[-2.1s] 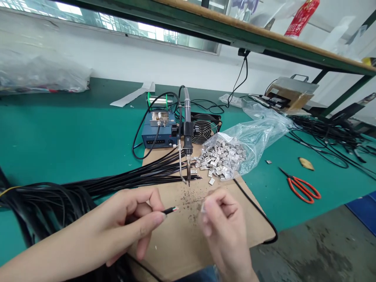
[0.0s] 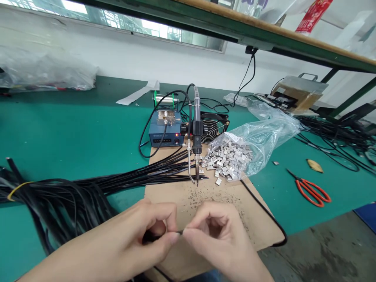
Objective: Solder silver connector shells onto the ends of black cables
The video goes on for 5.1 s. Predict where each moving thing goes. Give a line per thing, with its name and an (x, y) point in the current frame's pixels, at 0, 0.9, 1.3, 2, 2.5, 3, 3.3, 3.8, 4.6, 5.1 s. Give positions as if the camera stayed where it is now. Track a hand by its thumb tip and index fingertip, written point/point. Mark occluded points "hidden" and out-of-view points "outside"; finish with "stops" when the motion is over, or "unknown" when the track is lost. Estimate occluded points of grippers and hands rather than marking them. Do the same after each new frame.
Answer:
black cable: (179, 233) (179, 214) (181, 212) (177, 192) stops
silver connector shell: hidden (182, 227) (214, 210) (201, 185) stops
left hand: (178, 233)/(159, 249) (181, 217)/(165, 231) (180, 214)/(168, 230) (192, 187)/(187, 199) (193, 191)/(188, 200) (193, 192)/(189, 196) (194, 191)/(189, 196) (195, 192)/(189, 197) (190, 193)/(185, 202) (193, 193)/(188, 200)
right hand: (184, 228)/(193, 236) (177, 215)/(186, 224) (211, 204)/(214, 209) (198, 190)/(199, 184) (198, 193)/(199, 185) (197, 187)/(201, 183) stops

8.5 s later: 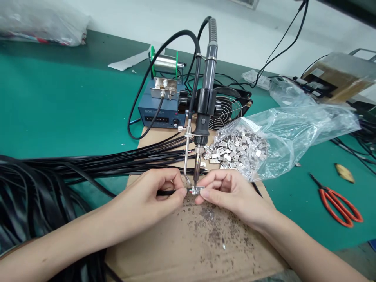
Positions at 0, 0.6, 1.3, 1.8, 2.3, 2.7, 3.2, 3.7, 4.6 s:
black cable: hidden hidden hidden hidden hidden (126, 148) (150, 180) (192, 238) (193, 228)
silver connector shell: hidden hidden hidden hidden (222, 170) (221, 169) (233, 176) (229, 182) (207, 241)
right hand: (194, 194)/(197, 190) (195, 193)/(197, 191) (194, 201)/(195, 194) (235, 175)/(231, 174) (222, 179)/(225, 180) (233, 173)/(229, 182) (235, 177)/(228, 184) (233, 185)/(224, 188) (191, 242)/(210, 237)

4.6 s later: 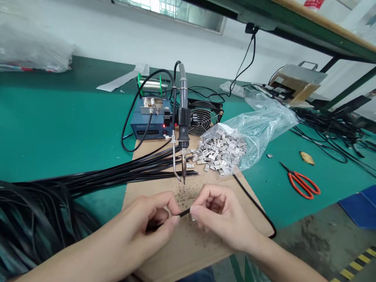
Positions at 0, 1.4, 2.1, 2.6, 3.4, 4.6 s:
black cable: (184, 213) (181, 209) (179, 211) (153, 202) (160, 192) (161, 191)
silver connector shell: (194, 218) (185, 219) (181, 219) (200, 199) (187, 182) (188, 182)
left hand: (179, 217)/(172, 231) (176, 209)/(163, 241) (188, 215)/(165, 237) (169, 197)/(161, 211) (178, 186)/(172, 200) (178, 187)/(174, 197)
right hand: (182, 218)/(197, 216) (183, 212)/(186, 216) (177, 212)/(185, 225) (197, 200)/(199, 200) (184, 188)/(187, 181) (184, 184)/(187, 181)

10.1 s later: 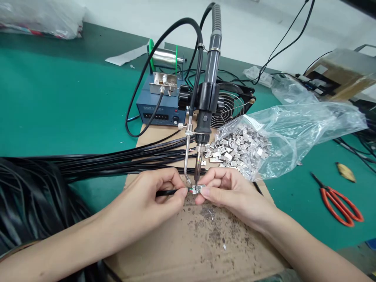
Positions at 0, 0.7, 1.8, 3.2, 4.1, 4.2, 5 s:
left hand: (189, 191)/(183, 201) (187, 192)/(183, 201) (189, 193)/(182, 205) (190, 193)/(186, 204) (190, 192)/(184, 204) (189, 193)/(185, 203) (190, 197)/(184, 210)
right hand: (196, 192)/(200, 188) (196, 192)/(200, 188) (197, 204)/(201, 193) (195, 207)/(199, 196) (197, 201)/(200, 190) (197, 200)/(199, 190) (197, 210)/(200, 196)

